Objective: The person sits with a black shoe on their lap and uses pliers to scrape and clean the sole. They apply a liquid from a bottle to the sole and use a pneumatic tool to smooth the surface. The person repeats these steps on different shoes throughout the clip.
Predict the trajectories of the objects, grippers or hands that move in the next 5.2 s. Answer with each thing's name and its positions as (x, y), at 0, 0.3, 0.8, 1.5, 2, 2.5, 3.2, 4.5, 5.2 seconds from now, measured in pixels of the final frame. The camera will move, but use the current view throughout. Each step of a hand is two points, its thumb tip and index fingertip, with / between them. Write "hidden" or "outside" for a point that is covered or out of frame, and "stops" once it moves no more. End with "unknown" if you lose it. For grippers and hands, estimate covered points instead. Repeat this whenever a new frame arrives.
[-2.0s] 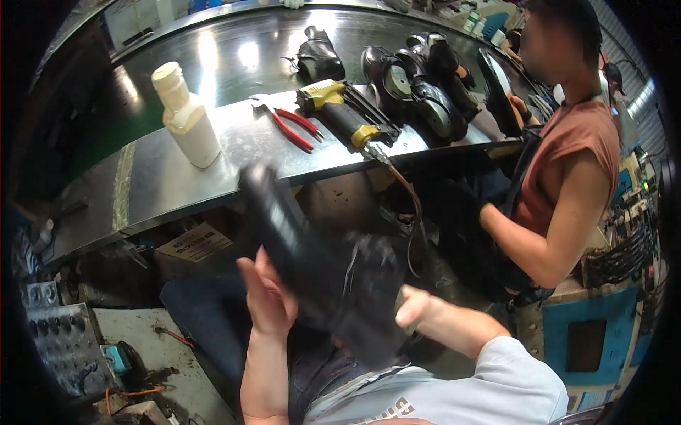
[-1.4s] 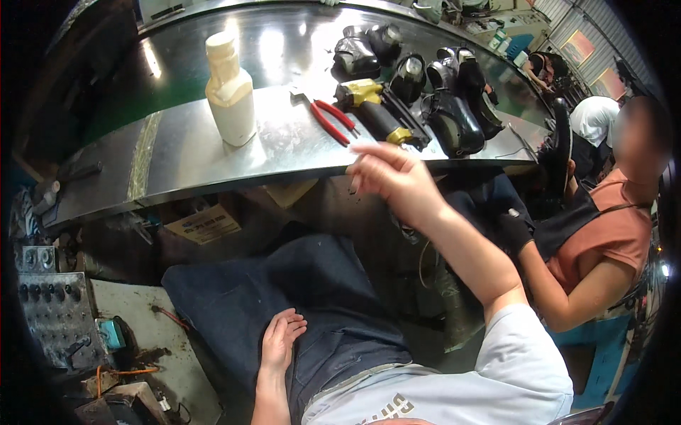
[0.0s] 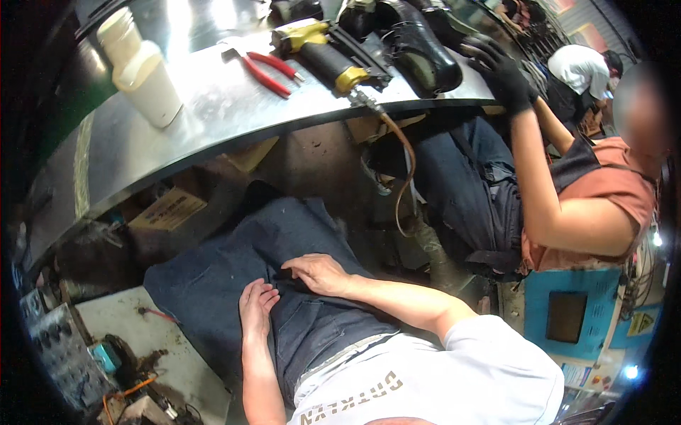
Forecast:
left hand: (256, 283)/(262, 280) (263, 277)/(268, 274) (261, 277)/(267, 275) (262, 277)/(267, 274) (266, 280)/(271, 278) (270, 288)/(275, 287) (206, 265)/(208, 273) (113, 245)/(122, 246) (106, 208)/(113, 210)
right hand: (299, 273)/(287, 266) (299, 267)/(293, 255) (298, 272)/(285, 246) (294, 282)/(298, 276) (298, 279)/(294, 273) (277, 272)/(283, 262) (359, 241)/(350, 234) (331, 151)/(315, 150) (382, 168)/(371, 169)

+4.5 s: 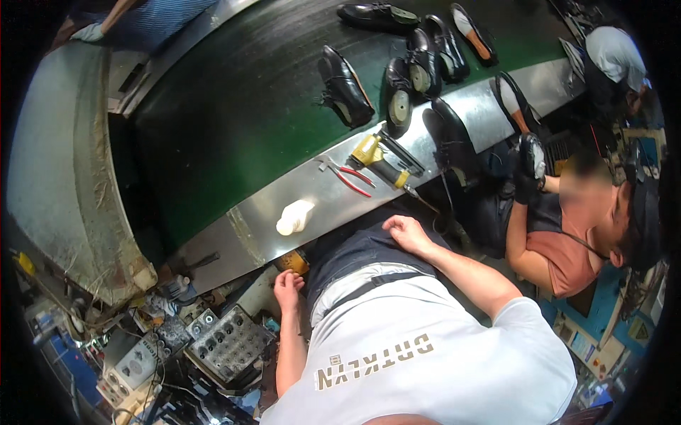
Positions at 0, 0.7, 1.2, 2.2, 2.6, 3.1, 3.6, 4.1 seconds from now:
cream-white plastic bottle: (295, 217) (295, 217) (295, 217) (187, 334) (171, 361) (192, 355) (195, 356) hidden
left hand: (288, 273)/(291, 270) (290, 265)/(289, 261) (292, 250)/(262, 235) (190, 343)/(183, 349) (169, 362)/(169, 371) (192, 356)/(193, 368) (186, 354)/(186, 363) (177, 332)/(176, 334)
right hand: (393, 230)/(386, 227) (416, 229)/(412, 225) (417, 228)/(414, 226) (387, 224)/(384, 224) (372, 234)/(370, 233) (367, 245)/(367, 242) (373, 254)/(374, 251) (392, 249)/(387, 246)

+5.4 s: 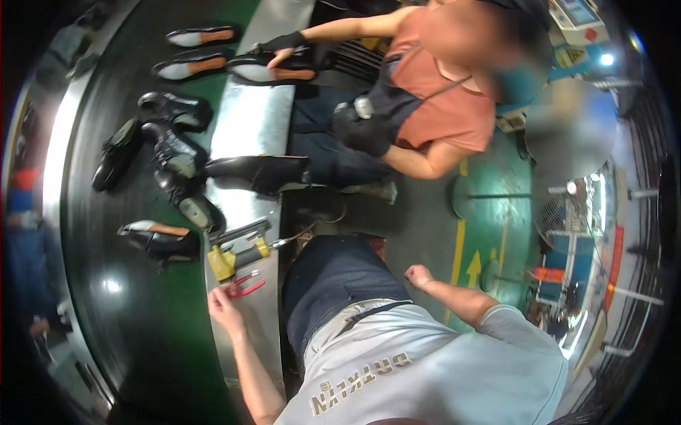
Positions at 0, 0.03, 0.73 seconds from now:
left hand: (219, 290)/(230, 290) (212, 283)/(223, 284) (250, 291)/(254, 294)
right hand: (405, 273)/(405, 275) (408, 279)/(408, 281) (396, 261)/(399, 262)

